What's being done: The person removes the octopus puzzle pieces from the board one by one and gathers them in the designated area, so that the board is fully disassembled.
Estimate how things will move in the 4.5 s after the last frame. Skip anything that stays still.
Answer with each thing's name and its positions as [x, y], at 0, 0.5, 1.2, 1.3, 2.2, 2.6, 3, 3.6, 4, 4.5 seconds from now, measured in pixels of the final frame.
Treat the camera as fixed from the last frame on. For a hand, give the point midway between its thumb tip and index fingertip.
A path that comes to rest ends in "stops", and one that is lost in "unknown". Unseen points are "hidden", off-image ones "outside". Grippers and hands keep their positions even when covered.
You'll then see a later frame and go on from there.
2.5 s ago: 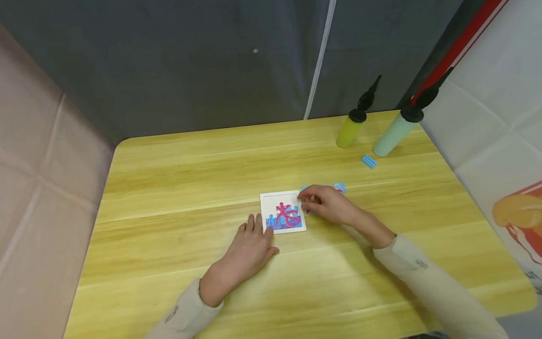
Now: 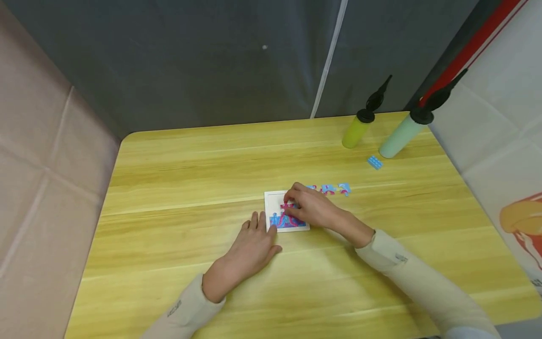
pink puzzle piece: [286, 208] [286, 208] [286, 208] [286, 208] [286, 209] [284, 205] [282, 201] [299, 202] [311, 202] hidden
right hand: [284, 209] [285, 207] [283, 205] [283, 205] [282, 202] [282, 198] [282, 193] [299, 195] [311, 195] unknown

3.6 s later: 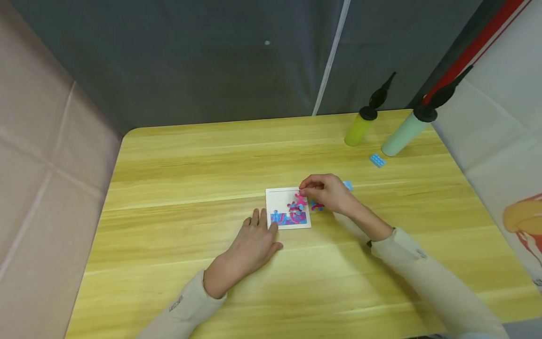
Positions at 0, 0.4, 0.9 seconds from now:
pink puzzle piece: [301, 200] [313, 200] hidden
right hand: [300, 193] [313, 193] unknown

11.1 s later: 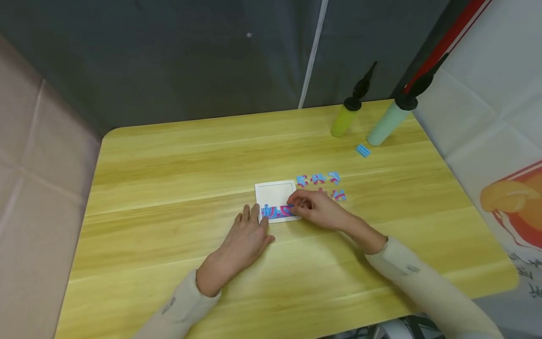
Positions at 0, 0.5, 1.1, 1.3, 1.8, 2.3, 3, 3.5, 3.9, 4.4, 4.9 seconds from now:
blue and purple corner puzzle piece: [266, 212] [266, 212] [267, 213] [266, 213] [267, 212] [273, 207] [289, 209] [298, 213] [307, 215] stops
right hand: [290, 209] [276, 207] [271, 210] [270, 210] [271, 210] [276, 205] [293, 207] [302, 211] [312, 214] stops

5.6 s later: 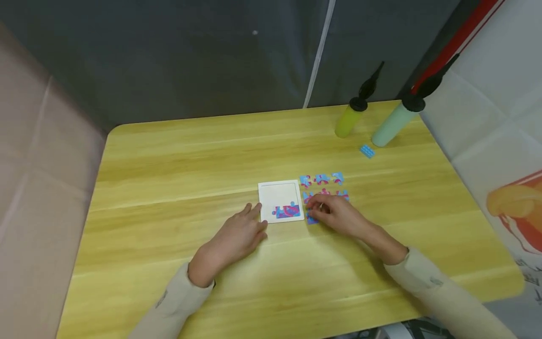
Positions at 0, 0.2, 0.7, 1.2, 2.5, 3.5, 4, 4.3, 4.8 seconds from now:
blue and purple edge puzzle piece: [280, 212] [280, 212] [280, 212] [281, 211] [291, 208] [308, 211] [313, 213] [317, 213] [324, 213]
right hand: [309, 214] [303, 213] [287, 210] [285, 212] [297, 208] [315, 208] [320, 209] [323, 210] [329, 210]

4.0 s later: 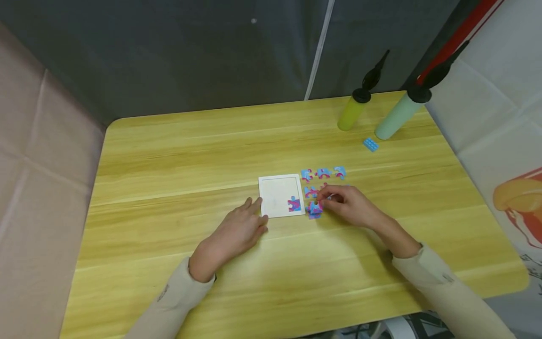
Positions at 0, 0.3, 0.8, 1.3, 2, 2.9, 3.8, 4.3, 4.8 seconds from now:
blue and purple edge puzzle piece: [314, 208] [318, 208] [326, 208] [329, 208] [330, 210] [331, 210] hidden hidden hidden
right hand: [321, 205] [324, 205] [331, 205] [334, 204] [335, 205] [334, 205] [310, 202] [301, 206] [300, 207]

